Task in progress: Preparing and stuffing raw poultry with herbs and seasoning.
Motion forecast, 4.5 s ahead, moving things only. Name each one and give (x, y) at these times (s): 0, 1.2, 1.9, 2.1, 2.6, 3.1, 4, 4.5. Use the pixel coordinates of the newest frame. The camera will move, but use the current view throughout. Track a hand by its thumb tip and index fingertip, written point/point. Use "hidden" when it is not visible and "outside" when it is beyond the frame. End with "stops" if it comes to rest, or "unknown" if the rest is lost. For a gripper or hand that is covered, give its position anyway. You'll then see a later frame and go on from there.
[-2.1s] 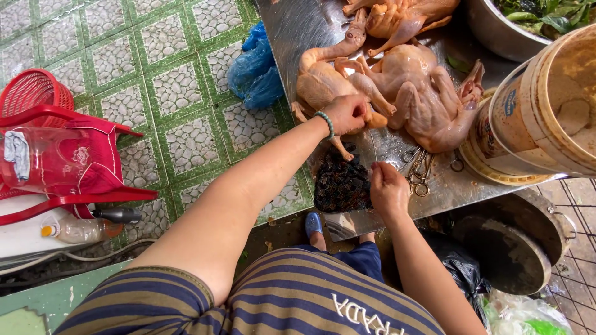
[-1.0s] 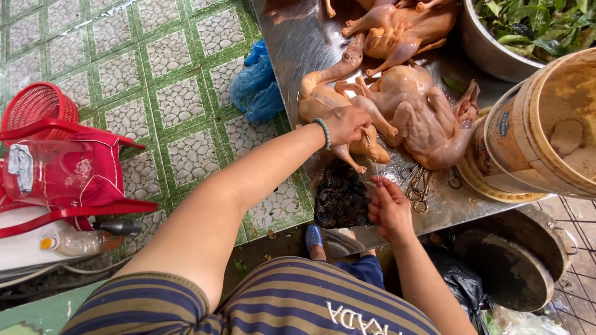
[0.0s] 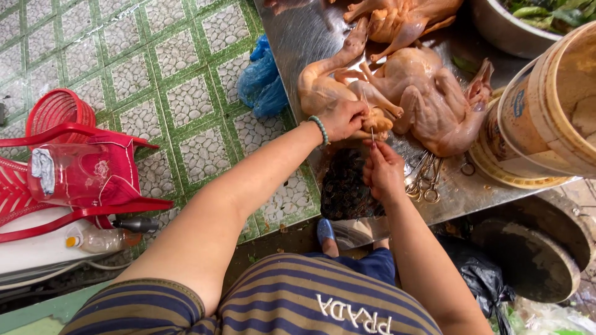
raw whole duck, orange-tinted: (333, 95) (339, 96) (339, 109) (338, 107) (339, 104) (340, 107) (341, 127) (339, 48)
metal skewer with ring end: (372, 138) (372, 147) (391, 140) (375, 127) (375, 121) hidden hidden hidden
left hand: (361, 122)/(364, 116) (352, 110)/(352, 105) (354, 126)/(358, 121) (357, 128)/(359, 124) (352, 129)/(358, 124) (357, 123)/(357, 118) (326, 132)/(315, 122) (312, 141)/(298, 144)
right hand: (373, 149)/(365, 145) (373, 155)/(368, 152) (393, 142)/(397, 142) (376, 134)/(384, 135) (385, 125)/(391, 119) (379, 158)/(384, 160) (376, 127)/(383, 127) (371, 41)/(369, 51)

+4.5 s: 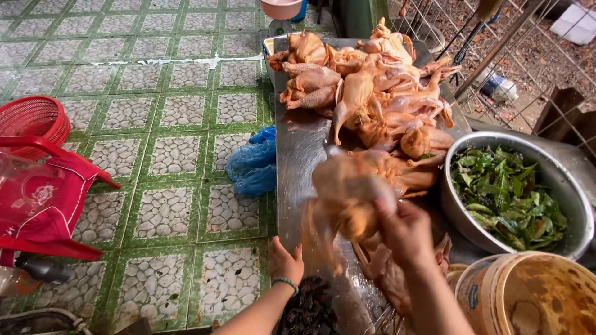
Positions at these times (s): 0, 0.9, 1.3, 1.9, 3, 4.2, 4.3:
raw whole duck, orange-tinted: (349, 191) (404, 88) (382, 74) hidden hidden hidden hidden
raw whole duck, pale skin: (386, 270) (386, 270) (386, 270) (386, 270) (390, 258) (364, 233) (366, 233)
left hand: (291, 241)/(276, 237) (298, 245)/(270, 237) (297, 244)/(269, 236) (306, 232)/(279, 224) (353, 263)/(335, 210) (345, 217)/(340, 208) (346, 212)/(341, 204)
right hand: (378, 200)/(372, 204) (390, 104)/(388, 109) (381, 90)/(378, 92) (424, 218)/(426, 215) (472, 203)/(472, 167) (383, 240)/(381, 231) (384, 237)/(383, 228)

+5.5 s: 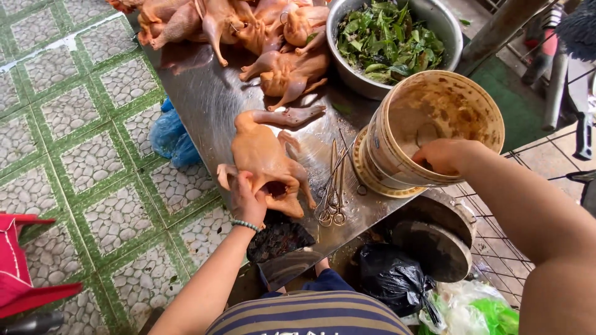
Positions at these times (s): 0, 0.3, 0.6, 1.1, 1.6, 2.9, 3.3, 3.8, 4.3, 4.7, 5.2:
raw whole duck, pale skin: (264, 160) (270, 151) (275, 149) (290, 148) (291, 152) (287, 153) (291, 149) (290, 151) (291, 150) (292, 151) (278, 140)
metal spoon: hidden hidden (429, 135) (464, 105) (356, 140) (421, 119) (465, 93) (300, 181) hidden hidden hidden
left hand: (259, 190)/(249, 171) (264, 185)/(271, 179) (272, 180)/(274, 163) (289, 171)/(292, 146) (293, 174)/(299, 148) (293, 181)/(295, 160) (297, 175)/(301, 155) (294, 179)/(302, 159) (290, 183)/(299, 164) (293, 186)/(297, 176) (287, 176)/(288, 169)
right hand: (437, 164)/(413, 161) (427, 129)/(422, 124) (431, 108)/(435, 116) (501, 90)/(494, 94) (384, 111)/(380, 118) (463, 105)/(461, 105) (521, 90)/(511, 92) (329, 180)/(323, 178) (448, 124)/(448, 125) (414, 123)/(425, 122) (291, 171)/(284, 138)

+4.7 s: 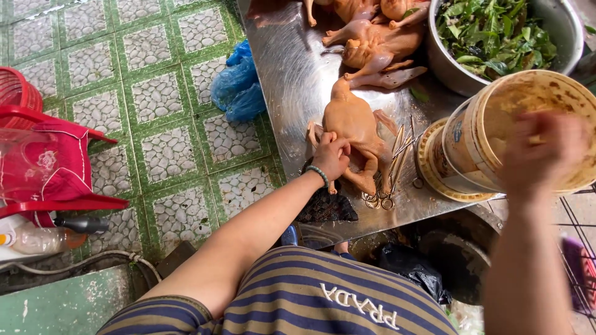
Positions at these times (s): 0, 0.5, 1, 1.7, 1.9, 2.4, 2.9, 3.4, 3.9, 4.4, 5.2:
raw whole duck, pale skin: (352, 126) (343, 110) (334, 118) (304, 91) (309, 104) (327, 110) (329, 115) (322, 126) (311, 114) (308, 121) (313, 112)
handful of green herb leaves: hidden hidden hidden hidden hidden hidden hidden hidden hidden (463, 69) outside
left hand: (343, 159)/(349, 151) (338, 149)/(340, 143) (316, 124)/(317, 117) (310, 126)/(296, 109) (308, 136)/(295, 114) (320, 142)/(308, 122) (320, 144)/(309, 123) (314, 152)/(300, 134) (302, 142)/(287, 129) (299, 144)/(284, 135) (304, 141)/(288, 126)
right hand: (505, 121)/(516, 124) (352, 142)/(354, 107) (354, 111)/(352, 103) (315, 117)/(299, 95) (333, 116)/(328, 95) (330, 155)/(328, 144) (361, 169)/(337, 163) (402, 58)/(392, 55) (491, 80)/(484, 48) (473, 71)/(470, 58) outside

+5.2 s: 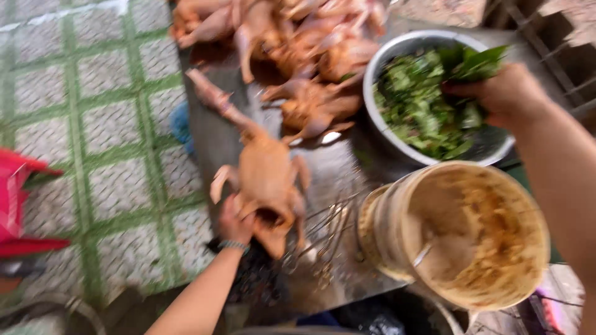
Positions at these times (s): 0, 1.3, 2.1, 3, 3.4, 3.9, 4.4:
raw whole duck, pale skin: (265, 177) (282, 184) (293, 186) (297, 188) (292, 193) (291, 194) (286, 196)
handful of green herb leaves: (473, 73) (287, 219) (293, 226) (297, 221) hidden hidden hidden
metal skewer with ring end: hidden hidden hidden (347, 231) (353, 272) (342, 297) (334, 283)
left hand: (255, 209)/(236, 193) (273, 213)/(268, 196) (283, 216)/(275, 194) (293, 243)/(295, 240) (297, 256)/(301, 260) (314, 240)/(323, 219) (318, 237)/(315, 227)
right hand: (447, 90)/(457, 85) (283, 242)/(279, 226) (292, 238)/(291, 230) (336, 250)/(342, 253) (360, 277)/(359, 279) (349, 315)/(345, 312) (340, 301)/(333, 308)

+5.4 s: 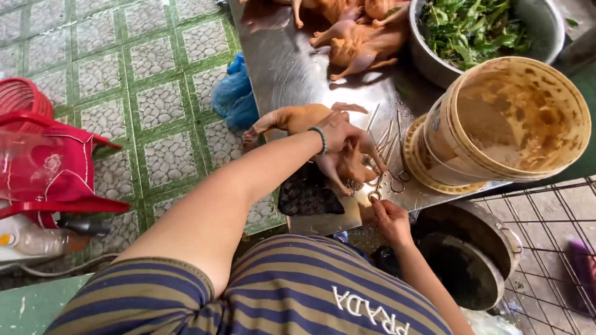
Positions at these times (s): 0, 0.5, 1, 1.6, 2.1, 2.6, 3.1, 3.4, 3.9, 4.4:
raw whole duck, pale skin: (321, 126) (303, 142) (304, 148) (301, 149) (320, 153) (322, 157) (327, 139) (348, 133) (345, 131) (345, 137)
metal skewer with ring end: (369, 191) (368, 187) (352, 165) (358, 165) (362, 155) (359, 145) (357, 164) (354, 149) (353, 171) (367, 176)
left hand: (346, 143)/(359, 139) (341, 140)/(347, 137) (352, 147)/(351, 140) (349, 149)/(346, 145) (285, 183)/(268, 150) (277, 164)/(276, 160) (290, 94)/(294, 87) (314, 117)/(322, 105) (344, 142)/(355, 146) (334, 145)/(350, 146)
right hand: (374, 201)/(372, 210) (372, 194)/(369, 206) (358, 167)/(356, 181) (360, 168)/(360, 179) (366, 168)/(367, 180) (368, 175)/(370, 185) (368, 189)/(367, 199) (362, 181)/(361, 196) (363, 191)/(359, 197) (378, 190)/(379, 194)

